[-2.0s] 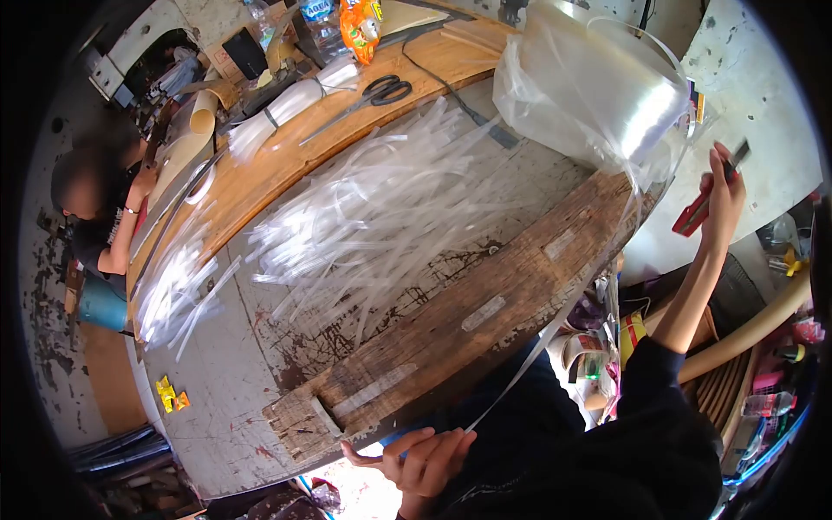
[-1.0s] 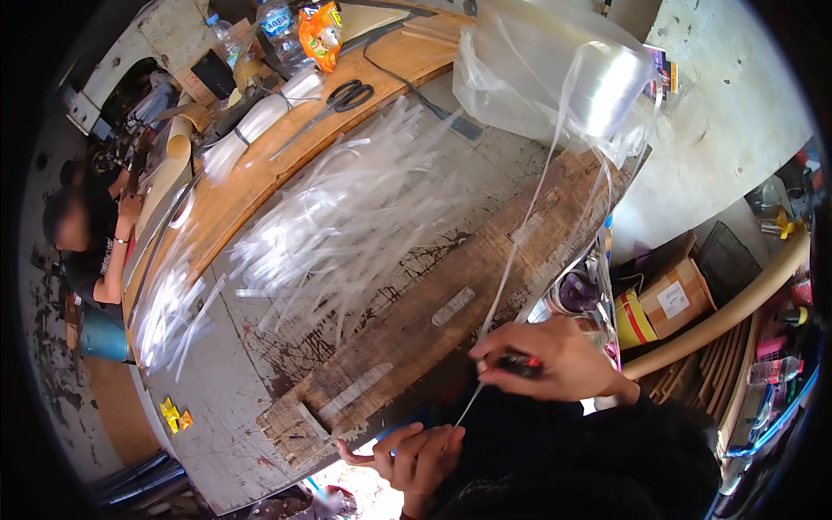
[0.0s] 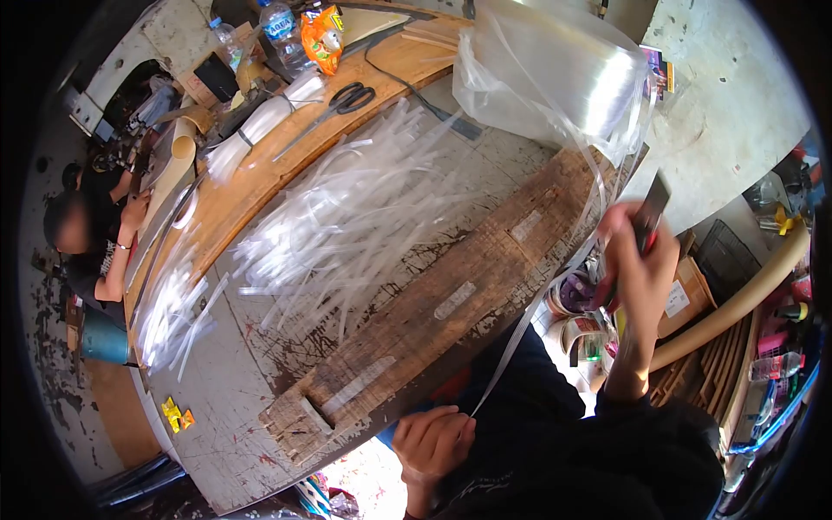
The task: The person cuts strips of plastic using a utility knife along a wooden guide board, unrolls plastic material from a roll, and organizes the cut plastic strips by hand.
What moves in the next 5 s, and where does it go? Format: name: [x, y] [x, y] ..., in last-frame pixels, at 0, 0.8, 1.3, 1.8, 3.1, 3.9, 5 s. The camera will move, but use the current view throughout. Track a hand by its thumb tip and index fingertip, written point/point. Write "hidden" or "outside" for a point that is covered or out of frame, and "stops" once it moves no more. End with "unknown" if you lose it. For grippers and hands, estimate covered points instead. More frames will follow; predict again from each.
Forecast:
red utility knife: [637, 237] [553, 274] [652, 77] outside [443, 158] stops
long clear plastic strip: [533, 309] [523, 329] [537, 318] [551, 307] [634, 128] [636, 91] outside
right hand: [603, 223]/[603, 225] [524, 285]/[520, 267] unknown

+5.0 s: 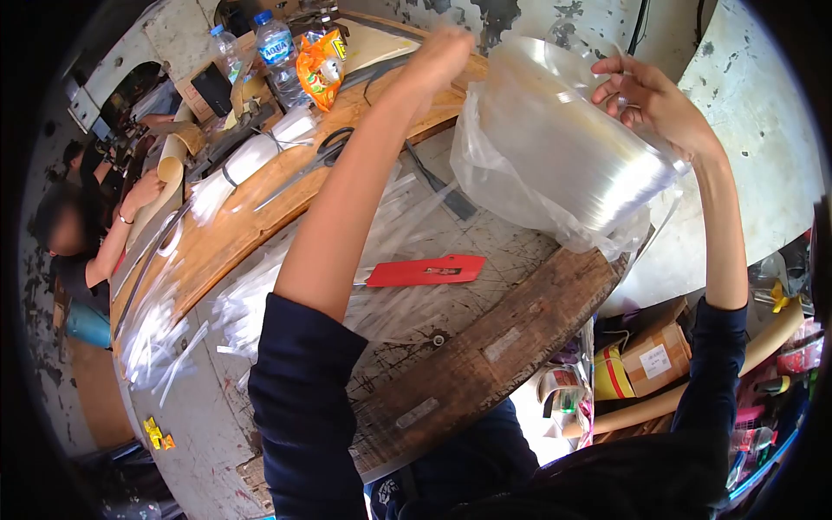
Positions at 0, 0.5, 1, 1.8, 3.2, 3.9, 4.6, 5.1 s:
long clear plastic strip: [621, 62] [607, 54] [612, 64] [624, 58] [586, 60] [672, 248] [648, 60] [580, 216]
left hand: [483, 44]/[484, 43] [544, 93]/[534, 29] [579, 72]/[574, 66] [583, 102]/[578, 80] [524, 54]/[515, 45] [222, 483]/[220, 462] [246, 486]/[241, 467] [256, 458]/[226, 427]
right hand: [615, 77]/[595, 75] [602, 71]/[594, 84] [604, 95]/[601, 101] [627, 120]/[621, 120] [600, 92]/[608, 65] [700, 160]/[691, 156] outside [138, 265]/[146, 208]

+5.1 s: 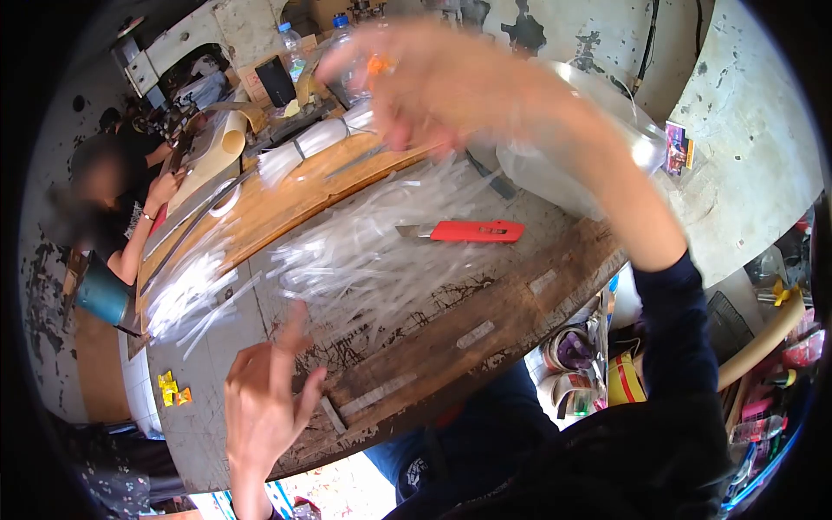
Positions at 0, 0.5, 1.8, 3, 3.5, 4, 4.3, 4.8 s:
long clear plastic strip: [617, 150] [510, 327] [644, 240] [687, 169] [499, 314] [611, 345] [574, 323] [675, 185]
left hand: [314, 376]/[300, 327] [385, 482]/[387, 457] [520, 458]/[536, 426] [525, 457]/[541, 427] [468, 446]/[496, 412] [487, 465]/[500, 458] [502, 461]/[512, 431] [499, 474]/[517, 439]
right hand: [365, 101]/[343, 90] [393, 509]/[353, 500] [656, 205]/[655, 192] [692, 59]/[667, 50] [545, 435]/[518, 417] [716, 200]/[685, 185] [700, 182]/[685, 189] [691, 128]/[676, 122]

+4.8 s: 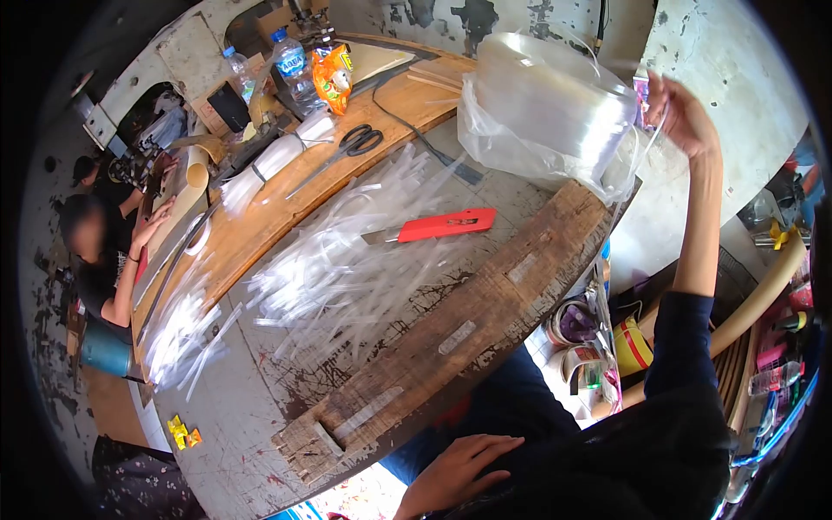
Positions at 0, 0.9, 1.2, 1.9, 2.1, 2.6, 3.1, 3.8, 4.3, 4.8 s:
long clear plastic strip: [653, 140] [527, 326] [529, 306] [628, 187] [651, 155] [605, 235] [563, 344] [606, 316] [414, 331] [524, 389]
left hand: [508, 474]/[521, 436] [506, 466]/[525, 450] [518, 462]/[532, 431] [517, 470]/[545, 439] [511, 469]/[542, 441] [528, 442]/[531, 383] [411, 509]/[446, 487] [499, 456]/[508, 436] [409, 442]/[440, 371] outside/[430, 506]
right hand: [660, 78]/[643, 74] [655, 119]/[640, 118] [629, 122]/[625, 122] [618, 146]/[618, 144] [639, 96]/[633, 99] [594, 163]/[554, 159] [553, 430]/[475, 375] [687, 56]/[662, 39] [536, 437]/[492, 449] [638, 282]/[543, 253]

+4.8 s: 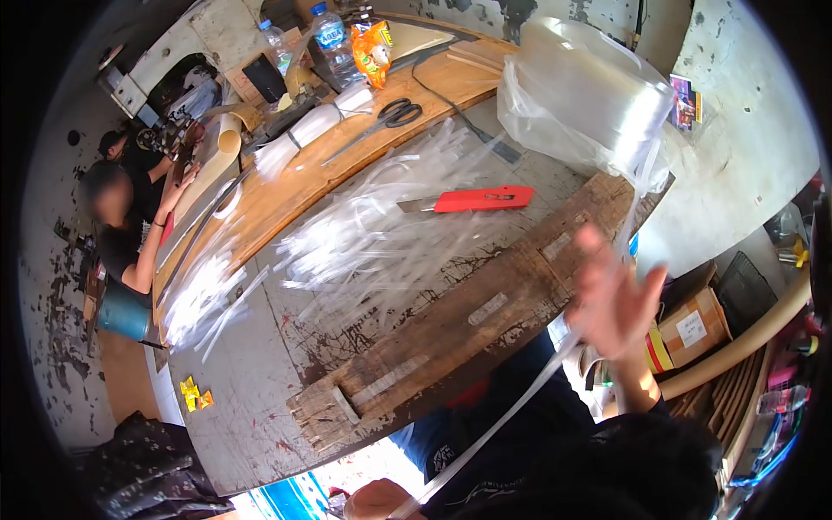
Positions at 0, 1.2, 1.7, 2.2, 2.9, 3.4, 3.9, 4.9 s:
long clear plastic strip: [553, 364] [538, 333] [609, 340] [593, 336] [566, 366] [600, 293] [507, 390] [546, 438]
left hand: [418, 514]/[441, 484] [418, 494]/[454, 472] [477, 492]/[484, 484] [534, 426]/[535, 423] [449, 518]/[469, 508] [453, 440]/[454, 418] [500, 452]/[524, 419] outside
right hand: [670, 265]/[580, 228] [494, 474]/[471, 468] [692, 176]/[666, 160] [600, 217]/[554, 219] [607, 345]/[537, 300] [728, 187]/[722, 185] [544, 442]/[506, 411] [702, 230]/[703, 238]

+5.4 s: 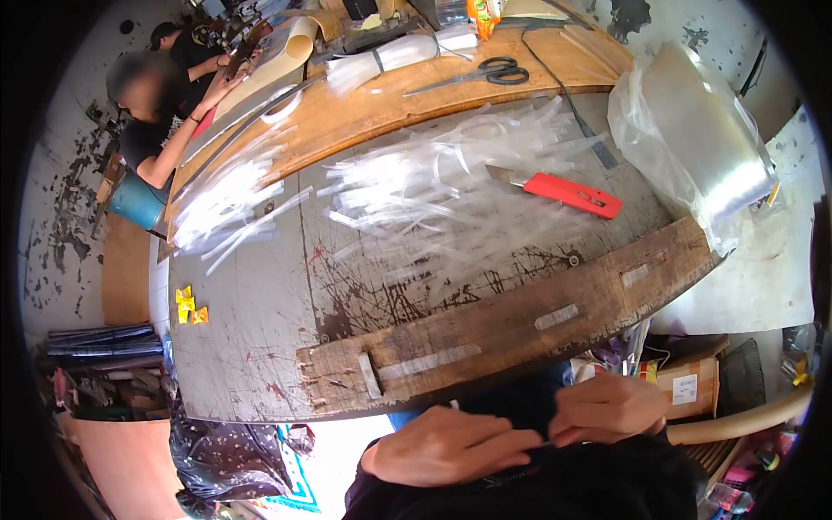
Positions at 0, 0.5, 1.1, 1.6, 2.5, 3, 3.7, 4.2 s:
long clear plastic strip: [546, 443] [569, 458] [578, 394] [574, 427] [639, 381] [663, 396] [673, 370] [699, 347]
left hand: [514, 461]/[521, 440] [319, 492]/[323, 473] [267, 476]/[267, 467] [546, 449]/[556, 430] [579, 455]/[602, 397] [593, 406]/[591, 400] [644, 386]/[662, 363] [618, 420]/[632, 400]
right hand: [566, 450]/[554, 427] [719, 388]/[719, 378] [762, 262]/[763, 266] [602, 450]/[577, 422] [683, 395]/[676, 381] [718, 406]/[718, 396] [671, 381]/[666, 346] [748, 345]/[740, 331]

